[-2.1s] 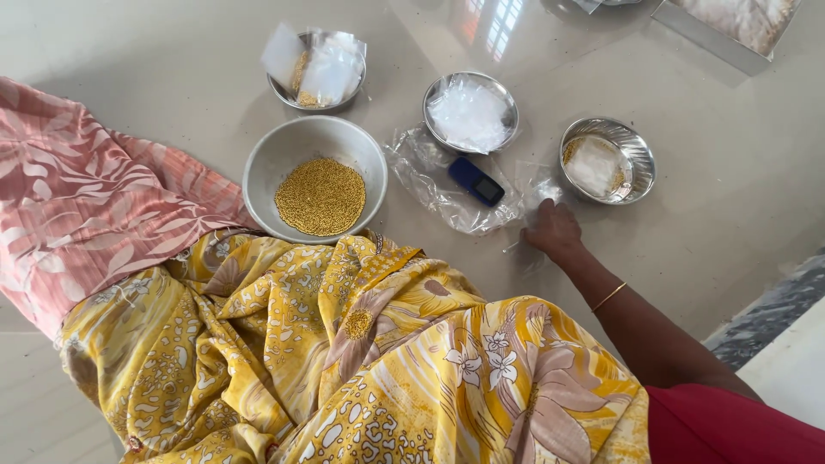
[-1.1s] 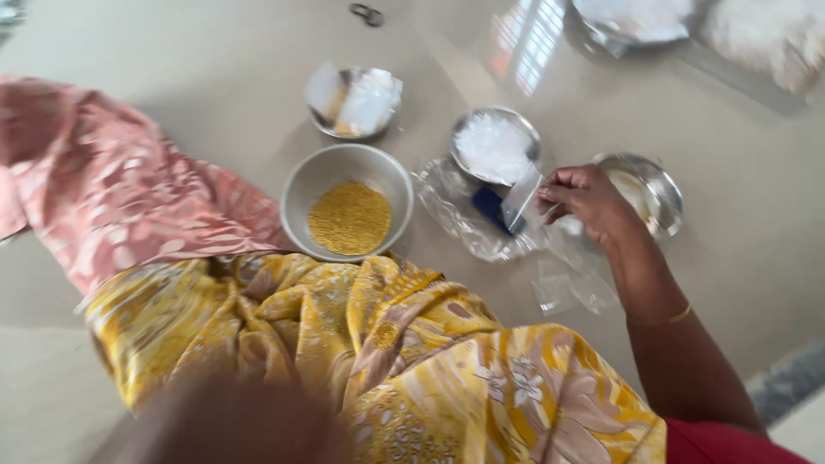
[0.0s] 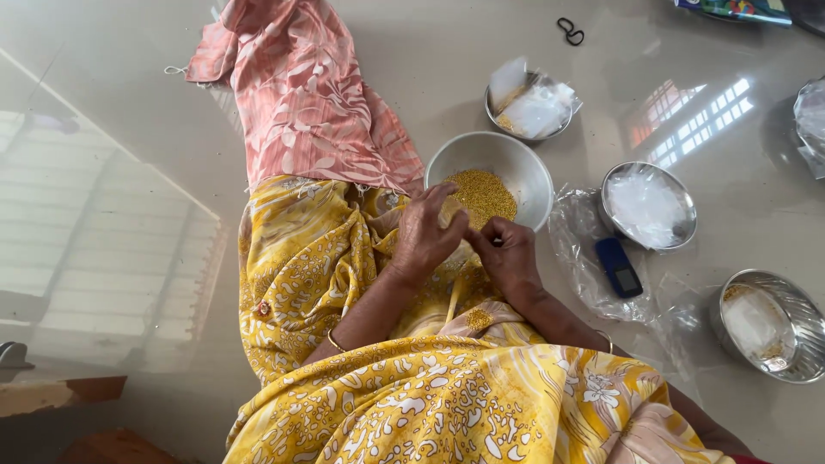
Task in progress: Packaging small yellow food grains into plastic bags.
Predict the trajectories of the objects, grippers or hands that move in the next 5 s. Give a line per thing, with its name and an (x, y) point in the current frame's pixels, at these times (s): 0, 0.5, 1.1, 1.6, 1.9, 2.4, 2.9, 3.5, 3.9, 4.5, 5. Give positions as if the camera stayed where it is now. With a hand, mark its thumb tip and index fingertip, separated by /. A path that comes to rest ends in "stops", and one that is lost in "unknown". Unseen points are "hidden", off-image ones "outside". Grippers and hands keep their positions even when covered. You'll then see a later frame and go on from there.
small clear plastic bag: (459, 227) (461, 229) (463, 195) (465, 194) (468, 198) (470, 198) (519, 128) (507, 123) (502, 119) (501, 115) hidden
left hand: (467, 214)/(453, 182) (453, 219)/(458, 197) (446, 170)/(457, 162) (452, 182)/(457, 172) (455, 193)/(460, 186) (466, 183)/(463, 180) (443, 173)/(443, 162) (445, 176)/(443, 167) (444, 177)/(442, 170) (447, 177)/(443, 172) (452, 164)/(451, 160)
right hand: (467, 233)/(484, 246) (474, 219)/(486, 234) (490, 164)/(482, 187) (491, 209)/(484, 204) (494, 166)/(480, 161) (473, 212)/(480, 194) (528, 115)/(522, 123) (503, 83)/(506, 87) (511, 84)/(512, 91) (501, 80)/(504, 98) (597, 161)/(594, 169)

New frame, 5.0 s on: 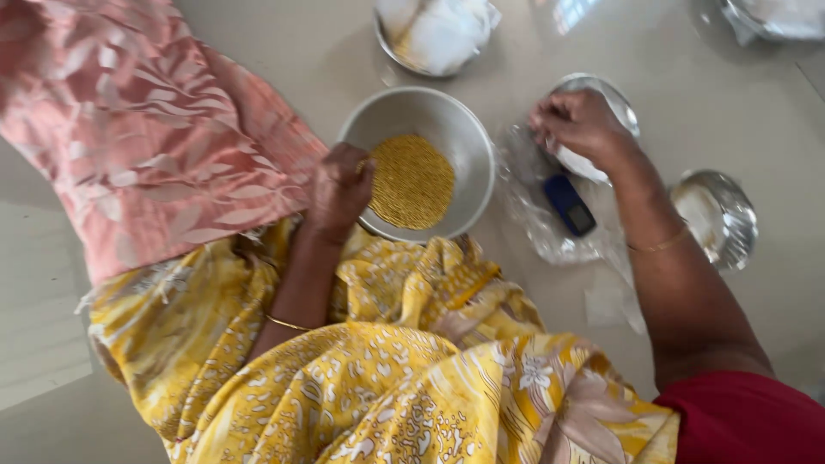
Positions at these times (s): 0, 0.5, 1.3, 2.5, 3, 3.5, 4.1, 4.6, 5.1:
small clear plastic bag: hidden (615, 288) (490, 204) (379, 200) (373, 207) (376, 214) (373, 204) (382, 197) (397, 191)
left hand: (369, 161)/(367, 156) (361, 167)/(359, 166) (450, 199)/(444, 193) (358, 191)/(328, 162) (367, 196)/(360, 193) (364, 203)/(367, 201) (359, 203)/(365, 194) (371, 191)/(363, 191) (395, 190)/(384, 178)
right hand: (536, 110)/(533, 117) (606, 274)/(622, 260) (503, 186)/(503, 191) (390, 203)/(393, 203) (376, 214)/(390, 219) (377, 212)/(389, 222) (415, 170)/(424, 165) (412, 192)/(403, 189) (416, 163)/(396, 160)

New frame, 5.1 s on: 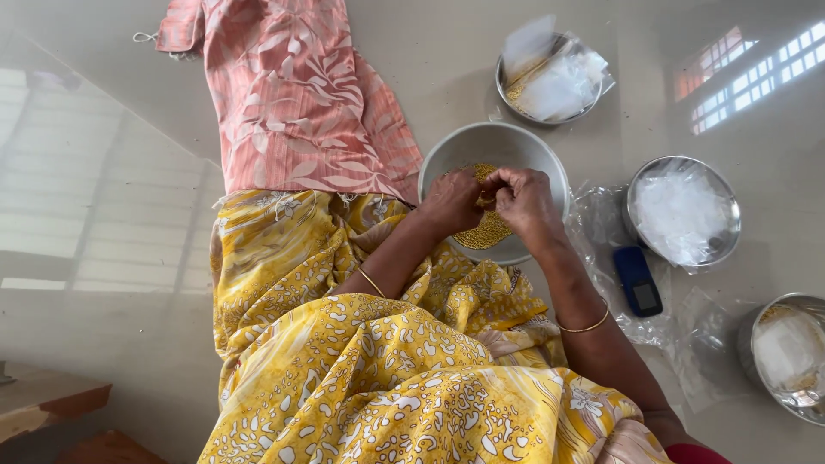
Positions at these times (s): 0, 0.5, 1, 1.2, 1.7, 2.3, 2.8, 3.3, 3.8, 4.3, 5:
small clear plastic bag: (480, 210) (474, 215) (474, 207) (484, 196) (535, 114) (521, 103) hidden hidden hidden hidden hidden
bunch of grain-filled plastic packets: (552, 75) (552, 75) (552, 75) (552, 75) (552, 75) (542, 84) (557, 89) (540, 102) (545, 101) (543, 99) (537, 105)
left hand: (477, 209)/(471, 196) (482, 191)/(462, 199) (472, 208)/(471, 181) (474, 198)/(469, 184) (473, 190)/(467, 181) (473, 194)/(466, 184) (515, 170)/(519, 132) (532, 161)/(518, 132) (529, 158)/(520, 125) (510, 126)/(499, 110) (499, 126)/(485, 121)
right hand: (506, 189)/(488, 181) (492, 214)/(486, 209) (487, 213)/(481, 209) (501, 193)/(497, 188) (547, 91)/(552, 92) (513, 91)/(537, 73) (524, 111)/(513, 62) (543, 94)/(531, 82) (564, 79)/(547, 59) (549, 115)/(534, 104) (527, 93)/(529, 83)

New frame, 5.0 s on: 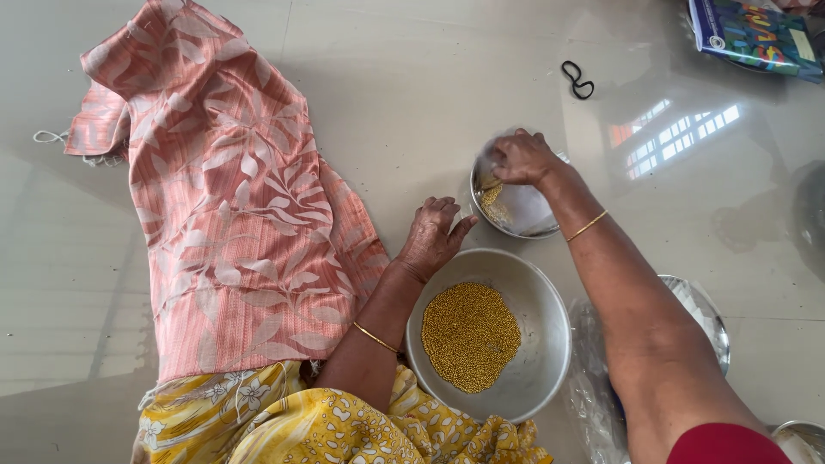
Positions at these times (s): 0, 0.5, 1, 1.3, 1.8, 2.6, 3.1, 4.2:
small clear plastic bag: hidden hidden hidden hidden hidden (671, 418) (723, 427) (412, 360)
bunch of grain-filled plastic packets: (516, 196) (523, 193) (520, 193) (514, 188) (519, 178) (529, 143) stops
left hand: (476, 221)/(459, 210) (462, 222)/(451, 213) (394, 241)/(385, 225) (380, 235)/(372, 222) (384, 239)/(374, 226) (427, 285)/(416, 282) (428, 305)/(429, 301) (412, 323)/(411, 320)
right hand: (501, 172)/(501, 160) (556, 194)/(549, 183) (505, 165)/(511, 153) (498, 160)/(504, 142) (523, 167)/(532, 145) (659, 426)/(666, 411) outside/(686, 434) (437, 349)/(447, 339)

